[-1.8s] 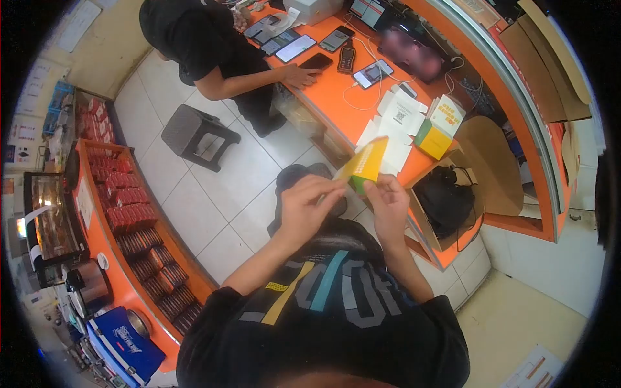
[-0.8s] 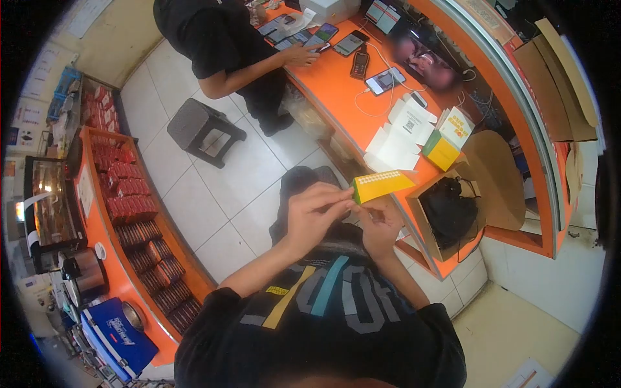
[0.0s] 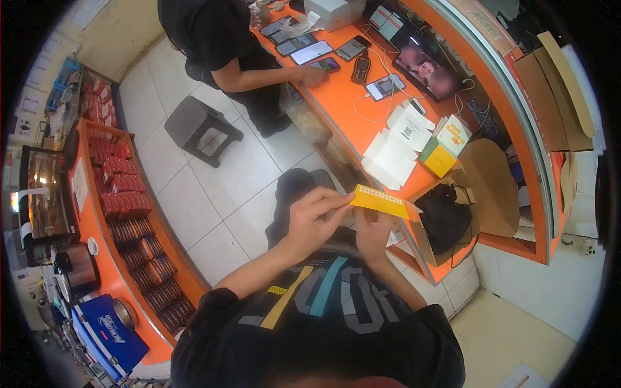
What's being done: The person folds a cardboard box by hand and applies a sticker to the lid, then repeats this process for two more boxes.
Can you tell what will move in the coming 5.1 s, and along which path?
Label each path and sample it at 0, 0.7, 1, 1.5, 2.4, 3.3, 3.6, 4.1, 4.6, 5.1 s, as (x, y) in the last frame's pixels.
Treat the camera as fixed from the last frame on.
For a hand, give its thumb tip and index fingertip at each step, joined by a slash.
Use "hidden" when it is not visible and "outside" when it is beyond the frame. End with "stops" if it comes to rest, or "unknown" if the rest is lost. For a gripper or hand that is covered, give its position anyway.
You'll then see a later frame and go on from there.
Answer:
printed cardboard food box: (378, 207) (353, 190) (344, 190) (333, 189) (336, 188) (388, 179) (391, 199) (394, 207) (389, 232) (392, 229)
left hand: (345, 208)/(349, 193) (345, 208)/(332, 196) (340, 200)/(335, 191) (350, 211)/(345, 203) (354, 206)/(351, 197) (350, 202)/(352, 177) (351, 194)/(362, 180) (354, 200)/(359, 183) (355, 200)/(356, 186) (356, 203)/(356, 189)
right hand: (355, 205)/(360, 191) (375, 197)/(373, 179) (365, 201)/(370, 184) (361, 210)/(363, 206) (361, 208)/(368, 197) (363, 208)/(372, 191) (370, 201)/(366, 199) (360, 207)/(361, 198) (366, 212)/(370, 201) (369, 212)/(373, 201)

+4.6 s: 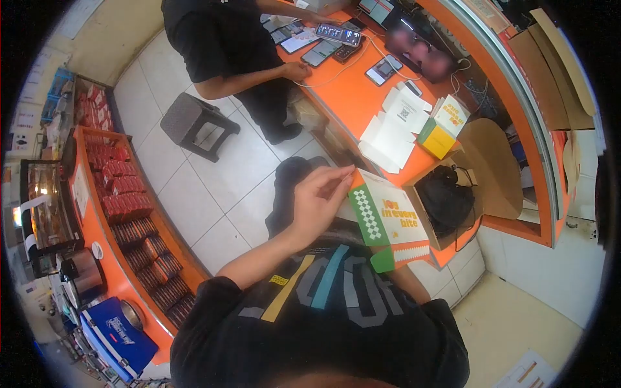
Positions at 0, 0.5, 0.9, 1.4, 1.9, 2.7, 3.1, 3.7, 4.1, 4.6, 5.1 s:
printed cardboard food box: (388, 215) (391, 213) (394, 213) (392, 215) (392, 213) (361, 188) (326, 174) (316, 191) (308, 199) (322, 188) (339, 196)
left hand: (350, 183)/(351, 169) (350, 186)/(350, 172) (352, 186)/(352, 172) (356, 185)/(354, 171) (365, 190)/(363, 174) (335, 176)/(333, 166) (359, 188)/(345, 171) (342, 196)/(340, 181) (343, 201)/(342, 187) (341, 193)/(339, 181) (346, 196)/(341, 185)
right hand: (364, 196)/(367, 185) (367, 195)/(371, 184) (369, 195)/(372, 184) (373, 196)/(377, 186) (374, 199)/(379, 188) (384, 186)/(402, 173) (360, 187)/(365, 174) (366, 175)/(364, 181) (361, 180)/(357, 187) (360, 185)/(357, 190) (359, 186)/(366, 186)

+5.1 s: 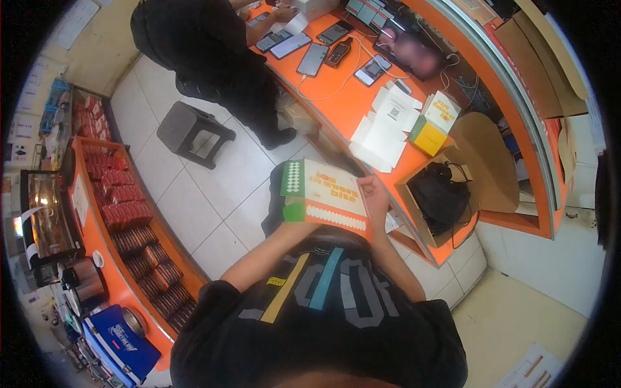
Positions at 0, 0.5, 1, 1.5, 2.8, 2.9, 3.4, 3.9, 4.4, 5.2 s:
printed cardboard food box: (328, 196) (326, 193) (325, 192) (336, 185) (321, 191) (325, 190) (315, 186) (351, 188) (364, 188) (369, 189)
left hand: (335, 196)/(330, 185) (337, 196)/(333, 188) (306, 162)/(301, 144) (316, 166)/(303, 148) (338, 181)/(335, 167) (336, 179)/(333, 166) (342, 177)/(332, 169) (324, 159)/(321, 149) (340, 166)/(338, 153) (346, 173)/(342, 157)
right hand: (348, 185)/(355, 185) (345, 185)/(354, 178) (345, 206)/(352, 180) (355, 157)/(359, 145) (352, 174)/(348, 173) (352, 175)/(349, 171) (352, 173)/(360, 175) (377, 160)/(386, 160) (349, 173)/(356, 170) (353, 177)/(356, 169)

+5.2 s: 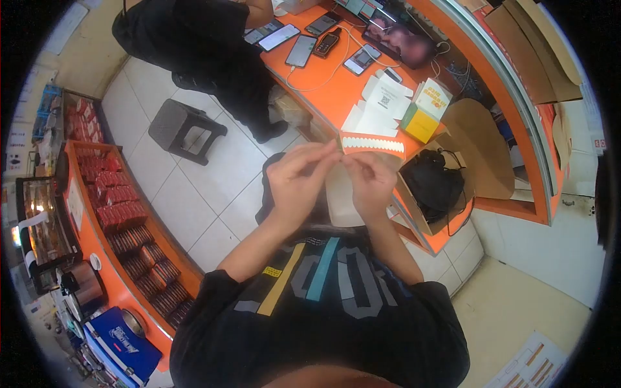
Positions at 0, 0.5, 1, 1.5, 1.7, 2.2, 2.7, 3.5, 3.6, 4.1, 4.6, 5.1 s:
printed cardboard food box: (359, 175) (358, 171) (352, 193) (348, 196) (356, 187) (329, 129) (381, 157) (425, 104) (427, 102) (425, 100) (424, 101) (429, 105)
left hand: (334, 160)/(330, 143) (341, 154)/(340, 143) (333, 158)/(330, 123) (347, 141)/(351, 142) (351, 160)/(351, 163) (345, 164)/(345, 136) (371, 177)/(388, 138) (317, 166)/(311, 132) (315, 168)/(310, 134) (316, 166)/(312, 135) (312, 172)/(310, 146) (316, 187)/(316, 165)
right hand: (342, 164)/(345, 155) (343, 154)/(342, 144) (402, 155)/(383, 131) (379, 142)/(364, 143) (399, 132)/(377, 130) (338, 165)/(347, 143) (346, 172)/(370, 135) (408, 106)/(443, 114) (410, 107)/(444, 113) (409, 108)/(432, 101) (406, 106)/(423, 98) (357, 153)/(360, 130)

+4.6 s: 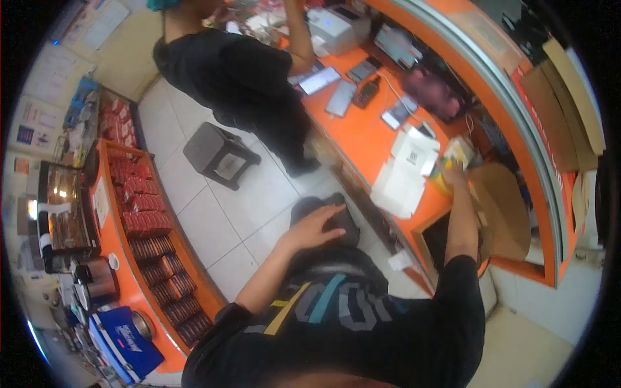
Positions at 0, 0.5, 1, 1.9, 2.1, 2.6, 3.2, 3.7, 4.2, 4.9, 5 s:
printed cardboard food box: (406, 172) (406, 172) (428, 168) (359, 225) (378, 225) (400, 214) (399, 219) (397, 232) (373, 225) (360, 213) (351, 217)
left hand: (342, 233)/(343, 206) (343, 248)/(346, 225) (355, 245)/(360, 226) (390, 236)/(389, 226) (377, 228)/(379, 220) (380, 219)/(381, 207) (373, 233)/(375, 214) (371, 231)/(371, 219) (338, 203)/(338, 194) (360, 232)/(356, 225) (362, 241)/(355, 230)
right hand: (436, 164)/(454, 156) (385, 211)/(390, 188) (427, 190)/(428, 186) (397, 242)/(399, 230) (406, 241)/(407, 232) (397, 220)/(398, 212) (382, 231)/(381, 227) (379, 232)/(384, 223) (406, 233)/(425, 223) (386, 228)/(388, 219) (383, 235)/(386, 227)

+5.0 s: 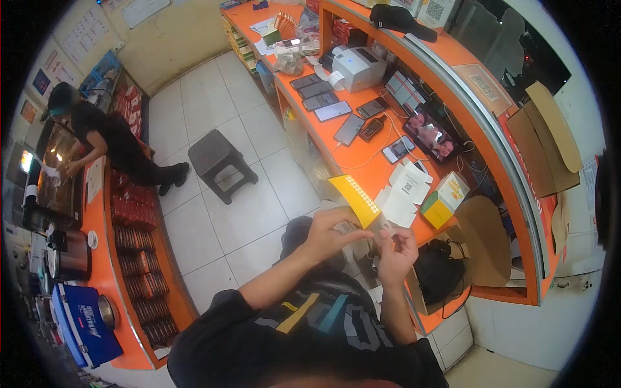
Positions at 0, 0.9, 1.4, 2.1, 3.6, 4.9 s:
printed cardboard food box: (359, 213) (356, 211) (337, 225) (381, 207) (392, 247) (389, 259)
left hand: (367, 235)/(361, 225) (361, 229)/(363, 221) (365, 229)/(364, 218) (348, 225)/(348, 209) (357, 224)/(359, 211) (361, 229)/(363, 215)
right hand: (385, 232)/(388, 226) (374, 230)/(375, 228) (377, 228)/(381, 226) (364, 234)/(374, 221) (371, 237)/(377, 225) (366, 241)/(370, 228)

